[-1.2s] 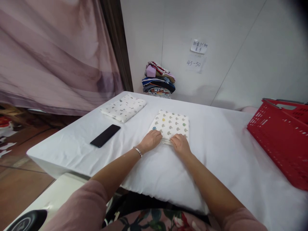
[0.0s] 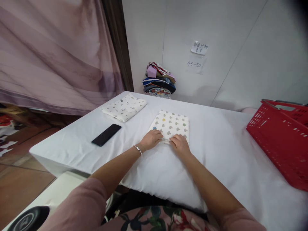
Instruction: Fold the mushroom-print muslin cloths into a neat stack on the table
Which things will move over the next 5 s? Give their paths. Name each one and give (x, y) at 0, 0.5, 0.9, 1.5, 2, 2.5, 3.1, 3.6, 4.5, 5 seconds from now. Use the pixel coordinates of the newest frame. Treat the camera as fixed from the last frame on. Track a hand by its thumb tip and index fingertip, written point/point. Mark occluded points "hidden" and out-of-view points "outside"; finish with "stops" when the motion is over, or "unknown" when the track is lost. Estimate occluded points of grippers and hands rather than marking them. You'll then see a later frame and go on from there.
left hand: (161, 139)/(163, 138) (161, 138)/(163, 137) (160, 137)/(162, 137) (159, 137)/(160, 139) (161, 140)/(162, 140) (161, 139)/(161, 140) (160, 138)/(161, 139) (160, 137)/(160, 139) (154, 137)/(157, 138) (153, 138)/(157, 138)

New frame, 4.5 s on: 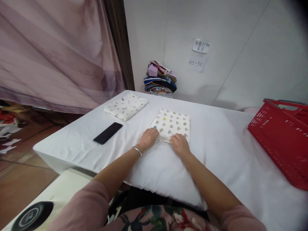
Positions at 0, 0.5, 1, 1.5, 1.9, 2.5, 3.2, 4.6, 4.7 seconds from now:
left hand: (155, 135)/(158, 136) (153, 137)/(158, 137) (156, 138)/(161, 137) (163, 140)/(164, 138) stops
right hand: (172, 140)/(170, 140) (171, 140)/(169, 139) (172, 140)/(169, 140) (172, 141)/(168, 140) (184, 139)/(179, 138) (185, 143)/(182, 142) (185, 141)/(182, 143) (183, 143)/(182, 147) (182, 143)/(182, 146)

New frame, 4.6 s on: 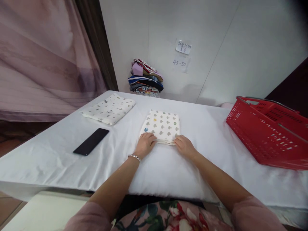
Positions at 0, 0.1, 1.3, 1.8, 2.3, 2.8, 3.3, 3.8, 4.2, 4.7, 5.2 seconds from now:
left hand: (156, 141)/(157, 139) (156, 141)/(157, 139) (156, 140)/(157, 139) (155, 140)/(157, 139) (155, 140)/(157, 139) (156, 140)/(157, 139) (156, 141)/(157, 139) (156, 141)/(157, 140) (155, 140)/(156, 140) (155, 138)/(154, 141) (149, 124)/(147, 121)
right hand: (175, 142)/(175, 145) (175, 142)/(174, 145) (177, 141)/(172, 142) (172, 144)/(172, 144) (172, 143)/(173, 144) (175, 142)/(172, 142) (175, 143)/(171, 141) (176, 144)/(170, 142) (176, 143)/(171, 142) (168, 136)/(164, 131) (162, 140)/(162, 132)

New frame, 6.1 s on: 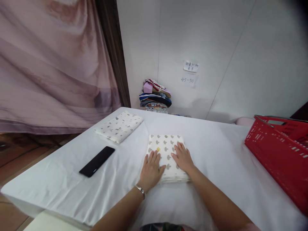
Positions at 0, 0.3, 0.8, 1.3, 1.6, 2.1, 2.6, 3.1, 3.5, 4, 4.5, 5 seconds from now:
left hand: (164, 165)/(161, 154) (164, 161)/(161, 150) (163, 144)/(159, 137) (163, 144)/(158, 137) (162, 143)/(157, 136) (150, 165)/(146, 158) (160, 178)/(162, 174) (162, 175)/(163, 175) (162, 177)/(163, 176) stops
right hand: (172, 153)/(174, 145) (173, 154)/(174, 146) (173, 154)/(174, 146) (173, 144)/(176, 137) (174, 146)/(177, 139) (191, 175)/(187, 166) (179, 176)/(174, 174) (179, 174)/(176, 175) (180, 177)/(176, 177) stops

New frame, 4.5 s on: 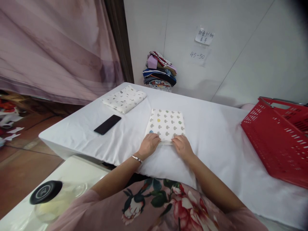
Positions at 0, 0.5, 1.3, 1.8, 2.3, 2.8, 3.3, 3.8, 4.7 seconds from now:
folded white mushroom-print muslin cloth: (166, 126) (166, 126) (166, 127) (165, 127) (165, 127) (164, 127) (165, 127) (163, 128) (163, 132)
left hand: (160, 140)/(161, 141) (160, 142)/(161, 142) (149, 139)/(148, 135) (146, 140)/(145, 136) (151, 134)/(148, 130) (150, 135)/(146, 129) (150, 134)/(145, 129) (145, 129)/(139, 124) (146, 121)/(141, 116)
right hand: (174, 142)/(171, 141) (174, 142)/(170, 142) (169, 145)/(165, 142) (171, 146)/(165, 143) (171, 146)/(166, 142) (176, 139)/(173, 133) (180, 134)/(182, 127) (176, 139)/(180, 129) (181, 131)/(184, 125)

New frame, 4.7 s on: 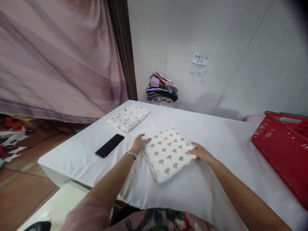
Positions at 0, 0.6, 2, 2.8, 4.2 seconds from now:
folded white mushroom-print muslin cloth: (168, 152) (175, 154) stops
left hand: (150, 140)/(145, 134) (153, 141)/(152, 142) (154, 140)/(155, 141) (157, 140)/(155, 143) (155, 137)/(155, 140)
right hand: (189, 150)/(191, 142) (189, 156)/(187, 148) (174, 155)/(173, 148) stops

